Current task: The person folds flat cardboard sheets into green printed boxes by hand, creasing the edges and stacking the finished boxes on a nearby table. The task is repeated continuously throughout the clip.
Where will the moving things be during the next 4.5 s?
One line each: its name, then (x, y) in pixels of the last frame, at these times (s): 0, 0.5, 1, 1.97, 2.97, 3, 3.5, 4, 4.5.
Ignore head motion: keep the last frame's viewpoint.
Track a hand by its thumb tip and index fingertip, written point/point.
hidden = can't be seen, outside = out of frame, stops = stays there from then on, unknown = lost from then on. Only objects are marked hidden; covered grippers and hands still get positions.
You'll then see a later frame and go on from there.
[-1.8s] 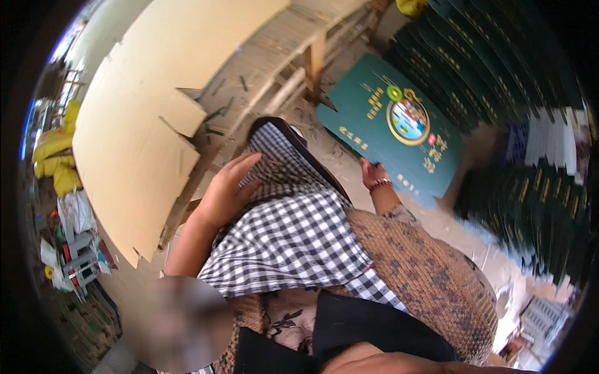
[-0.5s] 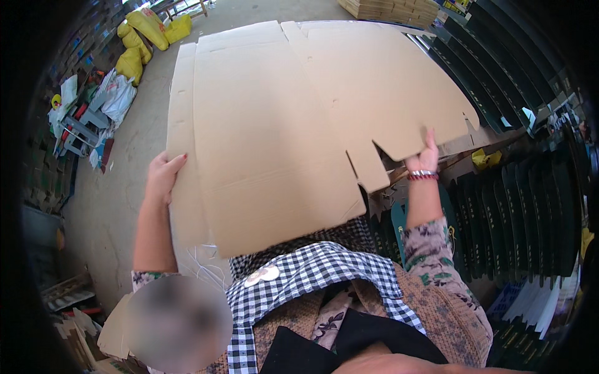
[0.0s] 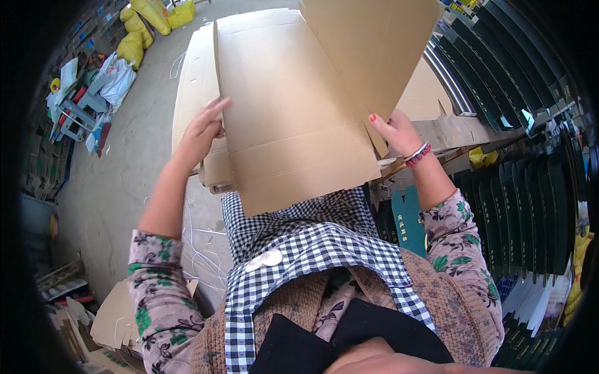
green printed cardboard box: (295, 103) (288, 100) (284, 106) (286, 87) (271, 84) (272, 77) (237, 71) (279, 98) (302, 82)
left hand: (215, 126)/(226, 103) (232, 138)/(227, 133) (230, 179)/(243, 143) (241, 110)/(235, 90) (257, 155)/(259, 144) (268, 153)/(273, 139) (285, 187)/(304, 171) (191, 111)/(207, 91) (261, 92)/(259, 93)
right hand: (370, 113)/(365, 101) (371, 97)/(358, 100) (367, 101)/(356, 104) (353, 92)/(357, 95) (342, 132)/(337, 127) (349, 121)/(345, 117) (293, 118)/(296, 112) (376, 146)/(361, 137) (374, 115)/(380, 115)

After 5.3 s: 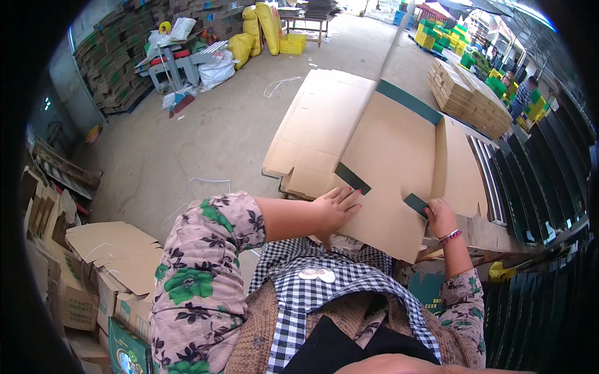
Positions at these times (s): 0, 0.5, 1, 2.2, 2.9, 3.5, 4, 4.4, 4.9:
green printed cardboard box: (388, 159) (390, 157) (394, 155) (393, 140) (392, 164) (387, 195) (453, 264) (488, 293) (470, 271)
left hand: (332, 235)/(356, 200) (330, 181)/(349, 172) (348, 168)/(348, 168) (372, 167)/(366, 151) (314, 154)/(320, 150) (353, 58)/(350, 38) (497, 180)/(499, 169) (402, 295)/(420, 297) (388, 251)/(407, 248)
right hand: (427, 208)/(432, 209) (426, 209)/(431, 209) (416, 211)/(421, 211) (417, 185)/(428, 179) (335, 228)/(340, 216) (438, 256)/(449, 234) (451, 323)/(452, 314) outside outside

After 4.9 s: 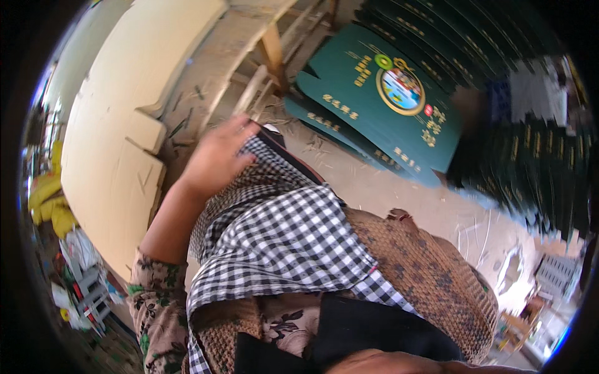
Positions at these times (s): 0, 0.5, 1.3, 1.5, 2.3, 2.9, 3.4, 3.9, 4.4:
green printed cardboard box: (117, 122) (132, 111) (127, 168) (126, 153) (127, 137) (130, 159) (108, 140) (103, 130) (110, 129)
left hand: (246, 158)/(253, 127) (114, 254)/(103, 256) (130, 302)/(132, 292) (116, 265)/(119, 256) (130, 222)/(116, 207) (167, 243)/(151, 217) (91, 204)/(112, 209) (126, 174)/(114, 170) (137, 197)/(134, 190)
right hand: (390, 209)/(388, 211) outside outside outside (188, 30)/(195, 34) (196, 36)/(194, 44) (200, 41)/(205, 44) (170, 58)/(186, 53) (187, 112)/(180, 107)

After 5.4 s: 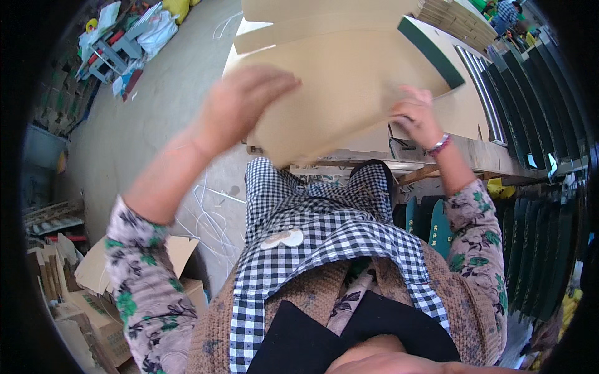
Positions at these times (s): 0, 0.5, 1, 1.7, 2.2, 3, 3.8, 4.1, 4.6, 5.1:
green printed cardboard box: (337, 79) (365, 88) (369, 82) (367, 75) (378, 74) (417, 137) (456, 255) (462, 255) (485, 255) (439, 255)
left hand: (268, 98)/(289, 82) (294, 62)/(291, 63) (340, 125)/(354, 95) (350, 76)/(326, 75) (320, 110)/(327, 101) (313, 74)/(321, 60) (388, 128)/(408, 122) (469, 103)/(495, 95) (438, 242)/(449, 234) (399, 204)/(415, 196)
right hand: (399, 118)/(398, 115) (429, 142)/(429, 132) (423, 122)/(429, 121) (424, 109)/(422, 102) (400, 140)/(395, 131) (454, 204)/(462, 185) (410, 312)/(419, 314) (409, 320)/(423, 320) (414, 318)/(421, 316) (384, 325)/(383, 324)

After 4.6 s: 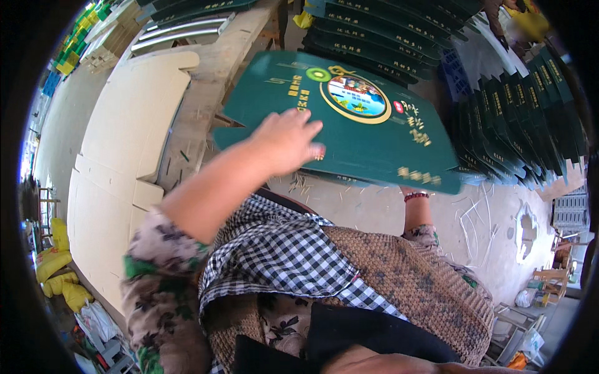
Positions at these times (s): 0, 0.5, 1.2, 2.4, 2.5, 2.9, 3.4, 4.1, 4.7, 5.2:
green printed cardboard box: (342, 117) (337, 130) (267, 210) stops
green printed cardboard box: (117, 159) (117, 159) (117, 159) (127, 210) (127, 204) (134, 206) (137, 200) (135, 196) (142, 204) (123, 186)
left hand: (316, 147)/(314, 123) (254, 189)/(252, 163) (166, 301)/(156, 287) (161, 340)/(150, 346) (159, 338)/(148, 343) (166, 352)/(158, 349) (146, 315)/(151, 314) (154, 301)/(144, 286) (184, 296)/(154, 277) (124, 259)/(130, 268)
right hand: (411, 164)/(411, 154) (409, 188)/(407, 187) (351, 174)/(351, 178) (237, 87)/(237, 86) (206, 43)/(216, 27) (214, 43)/(232, 31) (212, 51)/(197, 60) (143, 113)/(156, 121) (163, 131)/(161, 135) (167, 109)/(173, 117)

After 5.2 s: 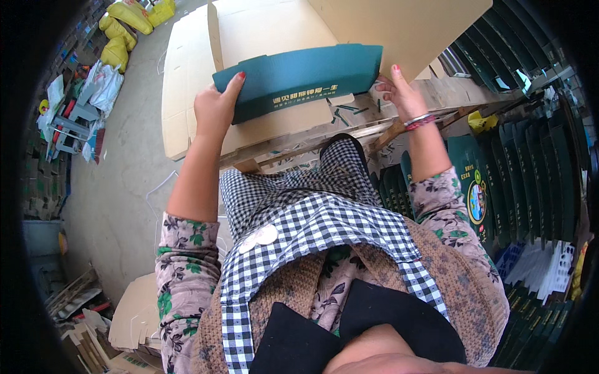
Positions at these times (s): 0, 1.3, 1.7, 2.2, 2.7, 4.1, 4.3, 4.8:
green printed cardboard box: (290, 51) (264, 52) (263, 73) (292, 68) (300, 62) (304, 57) (313, 71) (324, 102)
left hand: (240, 77)/(225, 89) (368, 179)/(394, 173) (214, 135)/(226, 111) (211, 81)/(215, 74) (267, 89)/(261, 77) (254, 117)/(257, 107) (215, 101)/(221, 88) (209, 76)/(204, 47)
right hand: (393, 64)/(381, 70) (318, 48)/(324, 27) (354, 76)/(342, 75) (395, 102)/(372, 89) (359, 78)/(365, 75) (345, 119)/(343, 112) (292, 177)/(288, 151) (406, 152)/(411, 124)

